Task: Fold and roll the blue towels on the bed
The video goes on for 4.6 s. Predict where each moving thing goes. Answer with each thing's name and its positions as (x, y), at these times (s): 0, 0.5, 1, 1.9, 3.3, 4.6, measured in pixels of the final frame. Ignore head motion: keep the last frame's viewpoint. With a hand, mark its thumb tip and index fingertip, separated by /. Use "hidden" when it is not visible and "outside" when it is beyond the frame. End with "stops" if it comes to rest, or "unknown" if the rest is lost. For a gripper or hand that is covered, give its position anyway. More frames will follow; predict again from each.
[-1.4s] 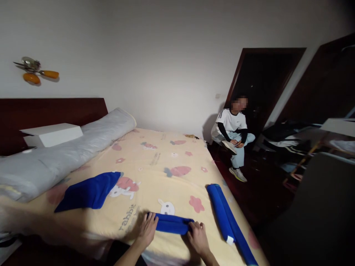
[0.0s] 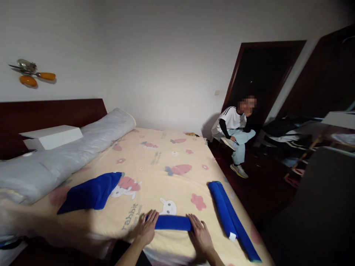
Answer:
left hand: (149, 232)/(158, 213) (147, 232)/(158, 213) (148, 232)/(159, 212) (148, 232)/(157, 214) (166, 242)/(170, 229) (169, 245)/(170, 230)
right hand: (193, 231)/(187, 215) (193, 230)/(187, 216) (192, 230)/(187, 216) (196, 234)/(187, 219) (173, 216)/(172, 201) (177, 211)/(177, 198)

